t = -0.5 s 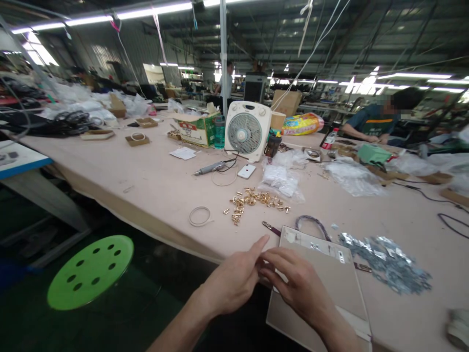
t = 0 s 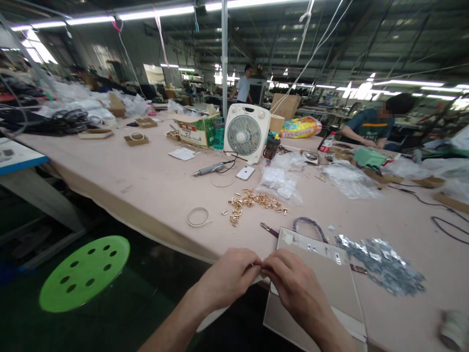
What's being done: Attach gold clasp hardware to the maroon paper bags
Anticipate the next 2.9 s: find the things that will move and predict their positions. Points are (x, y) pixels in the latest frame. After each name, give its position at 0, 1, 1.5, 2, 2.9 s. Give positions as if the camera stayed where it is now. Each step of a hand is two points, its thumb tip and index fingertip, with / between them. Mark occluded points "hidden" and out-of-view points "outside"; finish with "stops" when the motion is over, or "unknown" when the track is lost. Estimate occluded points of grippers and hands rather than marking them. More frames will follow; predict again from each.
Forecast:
white tape roll: (211, 318) hidden hidden (271, 283) (216, 287)
small piece of white tape: hidden (322, 241) (319, 239) (318, 242) (342, 259)
right hand: (266, 269)/(263, 272) (321, 241)/(318, 244) (316, 241)/(314, 240) (318, 233)/(313, 234) (276, 280)/(269, 277)

